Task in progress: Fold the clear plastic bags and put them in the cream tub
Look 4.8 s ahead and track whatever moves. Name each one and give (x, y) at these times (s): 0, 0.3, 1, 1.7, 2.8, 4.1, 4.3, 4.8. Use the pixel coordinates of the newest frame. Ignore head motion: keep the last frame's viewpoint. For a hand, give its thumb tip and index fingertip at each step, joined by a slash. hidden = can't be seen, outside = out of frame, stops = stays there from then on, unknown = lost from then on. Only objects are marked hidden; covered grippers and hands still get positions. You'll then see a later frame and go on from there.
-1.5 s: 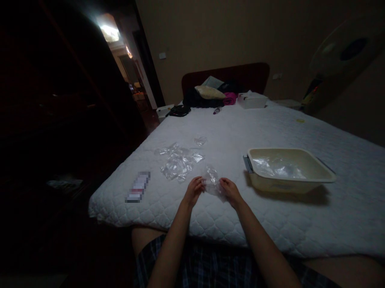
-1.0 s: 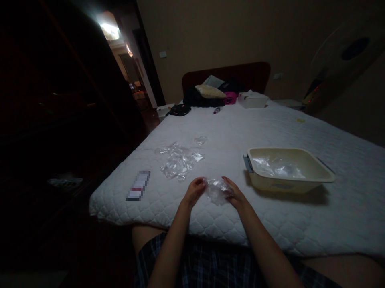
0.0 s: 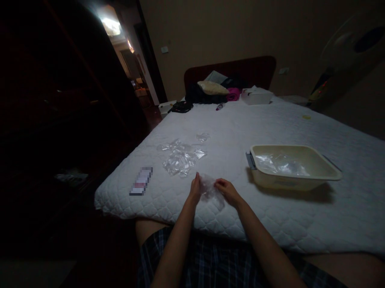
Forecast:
clear plastic bag: (211, 191) (218, 182) (210, 182) (215, 208) (213, 204) (216, 200) stops
left hand: (198, 173)/(202, 181) (200, 175)/(203, 177) (197, 175)/(202, 176) (203, 177)/(210, 187) (200, 178)/(203, 180) (199, 178)/(198, 179) (197, 179)/(196, 179) (204, 192)/(206, 187)
right hand: (215, 185)/(215, 183) (224, 178)/(224, 175) (225, 180)/(223, 178) (219, 189)/(218, 179) (225, 177)/(224, 178) (222, 171)/(225, 172) (224, 170)/(226, 170) (228, 185)/(228, 188)

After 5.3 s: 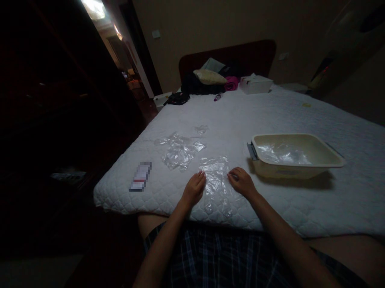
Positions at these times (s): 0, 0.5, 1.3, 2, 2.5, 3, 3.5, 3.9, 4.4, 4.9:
clear plastic bag: (217, 188) (218, 189) (219, 184) (218, 181) (218, 184) (217, 183) (218, 182) (218, 179) (218, 179) (216, 175)
right hand: (230, 175)/(229, 176) (232, 172)/(232, 174) (208, 211)/(207, 211) (210, 197)/(208, 197) (209, 174)/(209, 175) (211, 175)/(209, 174) (213, 175)/(212, 176) (222, 200)/(219, 193) (229, 203)/(224, 202) (222, 180)/(217, 178)

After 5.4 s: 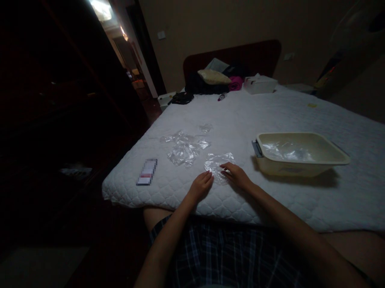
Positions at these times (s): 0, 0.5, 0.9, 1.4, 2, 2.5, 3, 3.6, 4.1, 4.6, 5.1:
left hand: (211, 183)/(215, 178) (210, 183)/(214, 177) (215, 188)/(218, 186) (216, 187)/(220, 184) (215, 187)/(219, 184) (214, 187)/(218, 183) (213, 186)/(217, 181) (213, 185)/(218, 180) (208, 179)/(211, 173) (209, 177)/(211, 175) (211, 178)/(212, 176)
right hand: (223, 172)/(220, 168) (220, 176)/(218, 175) (220, 175)/(219, 176) (220, 175)/(220, 176) (221, 174)/(220, 175) (221, 172)/(220, 173) (230, 170)/(227, 169) (227, 174)/(226, 173) (222, 177)/(222, 175) (220, 169)/(218, 169) (222, 172)/(221, 171)

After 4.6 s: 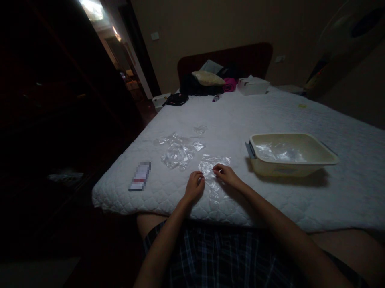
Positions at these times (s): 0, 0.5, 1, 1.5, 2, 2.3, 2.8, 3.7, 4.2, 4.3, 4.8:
left hand: (203, 180)/(205, 178) (205, 181)/(207, 179) (206, 183)/(209, 178) (206, 183)/(208, 178) (206, 183)/(211, 178) (206, 184)/(210, 178) (205, 183)/(209, 177) (207, 189)/(212, 185) (207, 189)/(212, 185) (207, 189)/(212, 185) (211, 188)/(211, 183)
right hand: (215, 171)/(213, 171) (216, 174)/(216, 173) (209, 172)/(206, 171) (218, 168)/(219, 167) (215, 165)/(214, 164) (216, 167)/(215, 166) (220, 169)/(218, 167) (219, 192)/(215, 190) (217, 175)/(214, 169) (216, 174)/(213, 169) (217, 175)/(216, 174)

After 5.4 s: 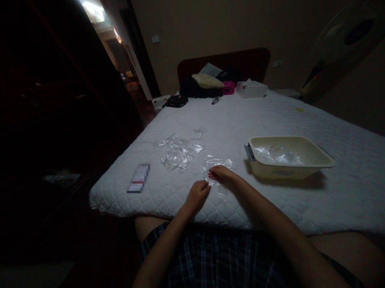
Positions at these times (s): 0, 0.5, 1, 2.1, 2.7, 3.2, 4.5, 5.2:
left hand: (210, 189)/(211, 186) (208, 190)/(212, 186) (207, 190)/(211, 184) (212, 193)/(218, 185) stops
right hand: (209, 170)/(210, 171) (218, 165)/(219, 166) (223, 184)/(220, 182) (229, 193)/(223, 189) (219, 171)/(216, 169) (217, 172)/(218, 171) (233, 169)/(231, 169) (239, 187)/(234, 182)

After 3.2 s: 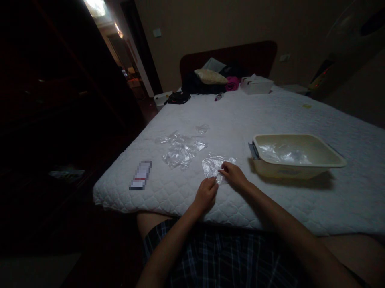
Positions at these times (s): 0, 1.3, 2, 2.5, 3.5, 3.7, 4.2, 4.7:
clear plastic bag: (218, 170) (220, 169) (221, 169) (219, 169) (218, 179) (218, 178) (217, 178) (217, 181)
left hand: (214, 191)/(220, 185) (214, 192)/(221, 185) (214, 190)/(219, 184) (206, 181)/(210, 177) (201, 169)/(201, 171) stops
right hand: (220, 171)/(221, 169) (236, 167)/(234, 168) (242, 186)/(237, 181) (230, 187)/(226, 183) (233, 169)/(233, 173) (231, 169)/(231, 171) (229, 167)/(228, 167) (231, 170)/(230, 169)

